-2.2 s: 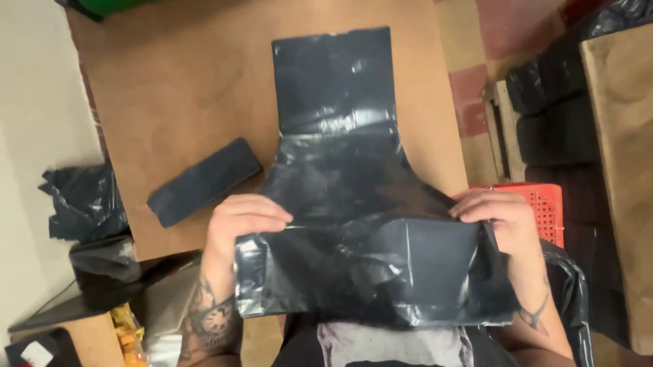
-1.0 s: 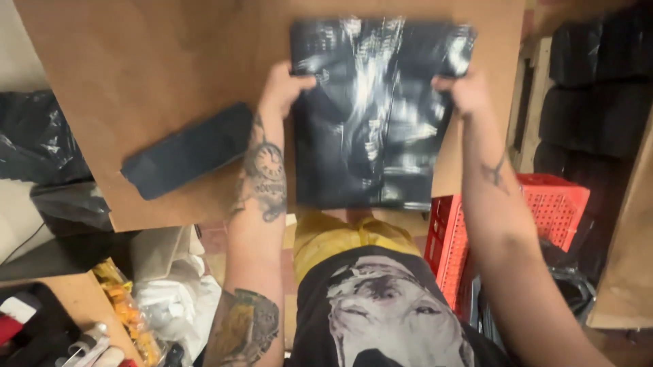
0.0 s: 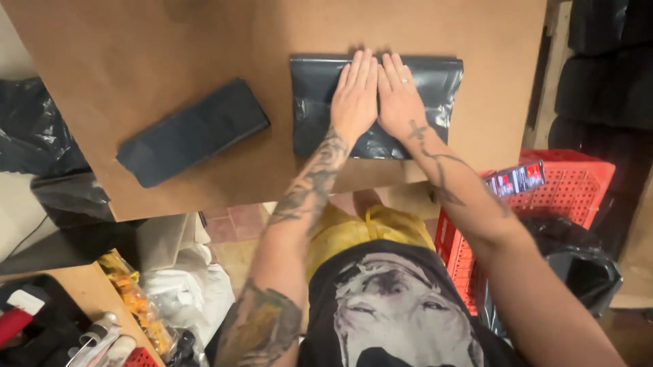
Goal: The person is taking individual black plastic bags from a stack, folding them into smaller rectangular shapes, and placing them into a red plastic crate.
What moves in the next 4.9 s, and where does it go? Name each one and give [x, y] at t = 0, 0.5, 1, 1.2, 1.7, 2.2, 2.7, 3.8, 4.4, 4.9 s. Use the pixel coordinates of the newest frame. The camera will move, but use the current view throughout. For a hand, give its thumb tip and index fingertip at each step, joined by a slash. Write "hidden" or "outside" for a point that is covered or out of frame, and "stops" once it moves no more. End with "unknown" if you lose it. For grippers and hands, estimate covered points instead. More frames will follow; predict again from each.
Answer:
black plastic bag bundle: [373, 107] [372, 104] [374, 111] [376, 106] [375, 105] [384, 140] [382, 130] [384, 131] [263, 165] [189, 139]
left hand: [365, 88]/[369, 61] [322, 101]/[323, 90] [320, 145]/[315, 120] [361, 158]/[368, 144] [331, 146]/[334, 138] [319, 132]/[308, 124] [318, 98]/[314, 100] [340, 132]/[329, 107] [200, 180]/[184, 170] [127, 150]/[117, 150]
right hand: [387, 96]/[382, 67] [412, 106]/[418, 74] [434, 139]/[439, 115] [405, 166]/[402, 149] [426, 144]/[424, 133] [454, 137]/[467, 126] [442, 110]/[452, 105] [437, 139]/[441, 110] [311, 138]/[318, 120] [226, 106]/[245, 92]

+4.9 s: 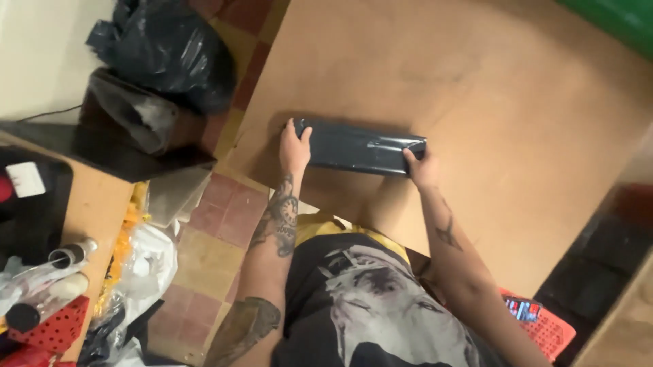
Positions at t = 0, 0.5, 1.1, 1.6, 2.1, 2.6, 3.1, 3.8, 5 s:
black plastic bag bundle: [357, 149] [356, 147] [355, 206] [361, 215] [435, 293] outside outside outside outside
left hand: [309, 125]/[293, 118] [309, 128]/[285, 130] [311, 177]/[293, 182] [325, 189]/[311, 183] [426, 256]/[416, 235] outside outside/[515, 366] outside outside
right hand: [406, 148]/[417, 147] [402, 146]/[417, 150] [397, 204]/[408, 214] [401, 221]/[410, 224] [464, 325]/[471, 322] outside outside outside outside

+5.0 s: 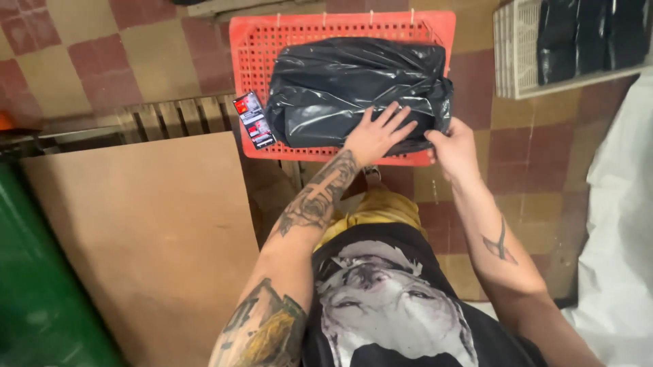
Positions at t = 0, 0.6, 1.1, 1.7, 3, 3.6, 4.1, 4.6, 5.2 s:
black plastic bag bundle: [357, 122] [353, 121] [347, 124] [364, 116] [313, 116] [335, 105] [378, 102] [337, 98] [322, 98]
large open black plastic sack: [359, 87] [360, 82] [347, 88] [358, 91] [330, 98] [355, 83] [338, 75] [351, 79] [329, 83]
left hand: [395, 131]/[415, 119] [286, 119]/[285, 115] [284, 125]/[286, 121] [276, 121]/[277, 115] [399, 120]/[395, 119] [260, 83]/[255, 77] [260, 66]/[268, 71] [267, 53]/[270, 69] [395, 94]/[393, 90]
right hand: [429, 129]/[431, 127] [316, 151]/[307, 129] [301, 126]/[297, 111] [299, 142]/[294, 124] [416, 106]/[419, 112] [321, 128]/[302, 121] [287, 107]/[290, 86] [365, 104]/[377, 86] [401, 86]/[405, 90]

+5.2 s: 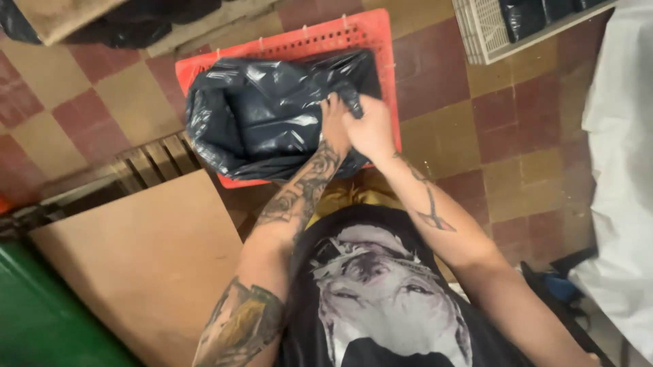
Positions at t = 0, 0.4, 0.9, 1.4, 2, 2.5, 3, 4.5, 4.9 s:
black plastic bag bundle: [281, 127] [256, 142] [270, 137] [280, 131] hidden hidden hidden hidden hidden
large open black plastic sack: [281, 115] [271, 120] [277, 117] [296, 113] [239, 209] stops
black plastic bag bundle: hidden hidden hidden hidden hidden hidden hidden [161, 362] outside
left hand: [349, 110]/[347, 105] [377, 104]/[373, 105] [353, 110]/[349, 116] [348, 139]/[351, 129] outside outside [333, 365]/[338, 360] outside/[157, 365] outside
right hand: [344, 108]/[349, 111] [358, 116]/[362, 124] [370, 113]/[373, 117] [381, 95]/[387, 97] [443, 176]/[449, 169] [361, 227]/[363, 215] [319, 237]/[314, 224] unknown

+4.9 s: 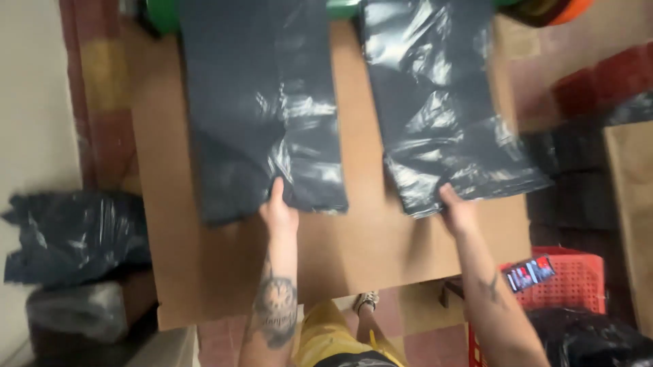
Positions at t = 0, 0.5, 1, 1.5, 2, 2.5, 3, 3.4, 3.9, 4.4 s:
black plastic bag bundle: [267, 107] [304, 192] [296, 235] [291, 319] [300, 200] [295, 211] [293, 203] [301, 208] stops
black plastic bag bundle: [441, 107] [433, 172] stops
left hand: [280, 179]/[276, 180] [314, 276]/[308, 272] [301, 323]/[284, 306] outside [235, 183]/[229, 186] [238, 186]/[241, 183] [235, 187]/[231, 181] [245, 214]/[248, 217] [291, 190]/[297, 176] [259, 198]/[244, 176]
right hand: [433, 194]/[438, 191] [375, 261]/[371, 236] [375, 290]/[376, 284] [415, 335]/[410, 314] [333, 153]/[344, 151] [332, 167]/[336, 158] [355, 167]/[354, 166] [361, 206]/[349, 206] [317, 195]/[308, 175] [336, 195]/[350, 170]

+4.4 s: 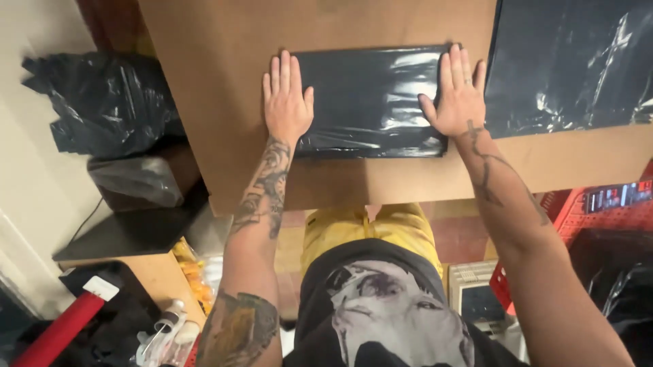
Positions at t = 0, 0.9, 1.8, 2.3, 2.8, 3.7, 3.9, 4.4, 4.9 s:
black plastic bag bundle: [370, 102] [361, 107] [369, 97] [373, 155] [374, 140] [383, 138] [367, 139] [360, 143] [313, 138]
left hand: [313, 88]/[293, 56] [337, 147]/[338, 137] [311, 147]/[312, 138] [301, 170]/[289, 158] [296, 119]/[289, 118] [356, 123]/[360, 106] [394, 137]/[392, 109] [326, 138]/[315, 113] [276, 147]/[254, 128]
right hand: [418, 91]/[444, 52] [419, 152]/[426, 131] [443, 131]/[436, 121] [450, 166]/[464, 155] [445, 113]/[463, 107] [415, 142]/[437, 107] [414, 142]/[437, 106] [421, 144]/[443, 109] [491, 228]/[491, 222]

